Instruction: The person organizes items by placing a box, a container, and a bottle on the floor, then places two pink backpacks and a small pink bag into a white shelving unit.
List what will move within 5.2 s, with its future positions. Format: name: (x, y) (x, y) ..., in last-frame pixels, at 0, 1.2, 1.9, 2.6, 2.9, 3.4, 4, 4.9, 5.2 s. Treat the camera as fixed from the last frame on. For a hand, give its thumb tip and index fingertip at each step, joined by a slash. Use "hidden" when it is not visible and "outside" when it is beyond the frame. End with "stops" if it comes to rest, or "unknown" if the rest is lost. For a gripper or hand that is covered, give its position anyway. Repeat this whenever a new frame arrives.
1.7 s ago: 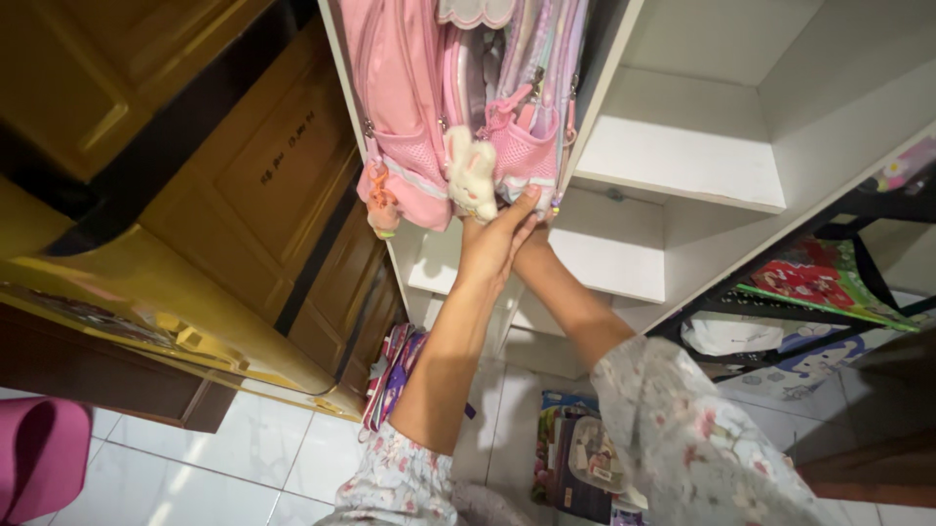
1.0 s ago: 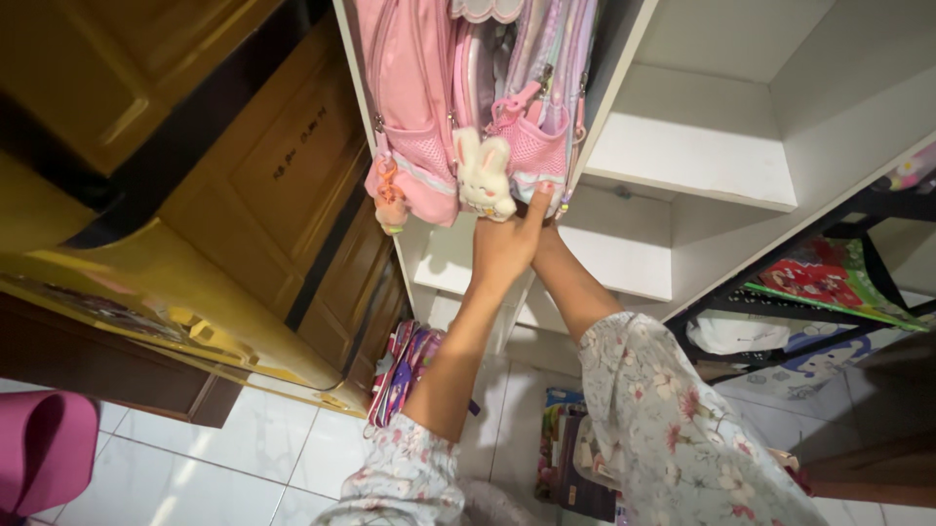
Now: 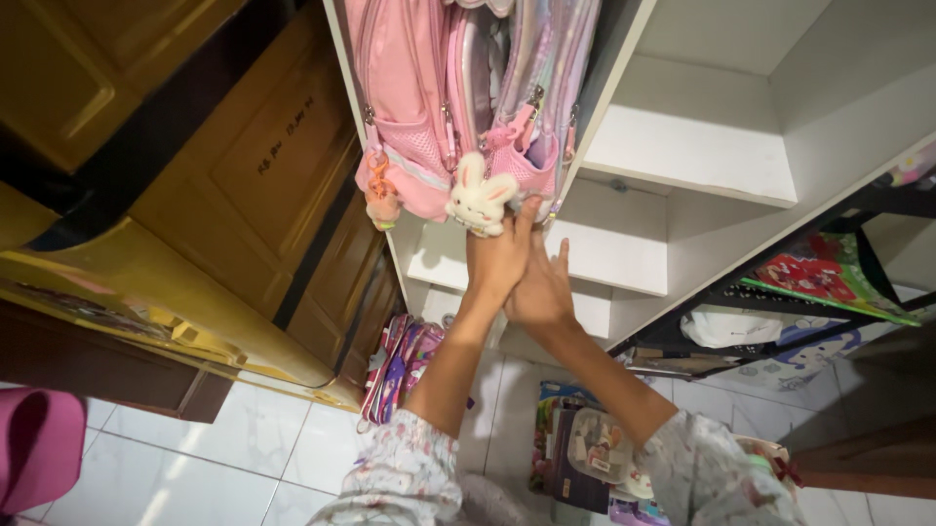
pastel lilac-pink backpack with bunny charm: (524, 105) (508, 63) (531, 145) (531, 145) (531, 145) hidden hidden hidden hidden
small bright pink unicorn backpack: (421, 362) (421, 362) (421, 362) (421, 362) (421, 362) (421, 362) (418, 464) (433, 452) (434, 451)
left hand: (533, 203)/(522, 217) (443, 77)/(367, 14) (400, 216)/(351, 173) (428, 376)/(411, 345) (422, 414)/(405, 384) (418, 427)/(398, 402) (422, 412)/(396, 388) (418, 389)/(410, 387) (424, 394)/(419, 381)
right hand: (498, 281)/(510, 224) (490, 148)/(491, 82) (531, 248)/(550, 201) (487, 361)/(490, 334) (474, 392)/(474, 366) (460, 419)/(460, 394) (455, 425)/(454, 405) (459, 432)/(457, 421) (462, 432)/(458, 426)

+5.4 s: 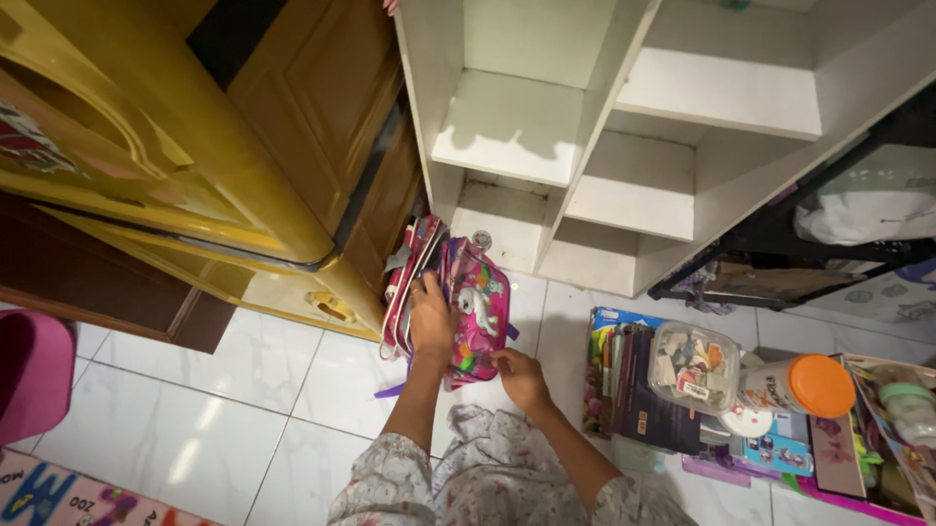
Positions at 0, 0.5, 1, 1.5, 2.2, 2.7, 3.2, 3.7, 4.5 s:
small bright pink unicorn backpack: (472, 308) (477, 308) (483, 302) (506, 279) (513, 258) (502, 210) (489, 126) (471, 115) (489, 113)
left hand: (454, 309)/(434, 277) (466, 300)/(445, 276) (469, 283)/(460, 254) (478, 243)/(485, 208) (490, 196)/(463, 152) (436, 238)/(368, 186) (392, 129)/(375, 86) (383, 117)/(359, 75) (404, 164)/(375, 123)
right hand: (500, 359)/(494, 354) (506, 356)/(501, 353) (513, 358)/(510, 352) (555, 327)/(533, 322) (576, 311)/(544, 294) (552, 280)/(526, 263) (500, 223)/(486, 213) (490, 207)/(484, 191) (540, 188)/(526, 173)

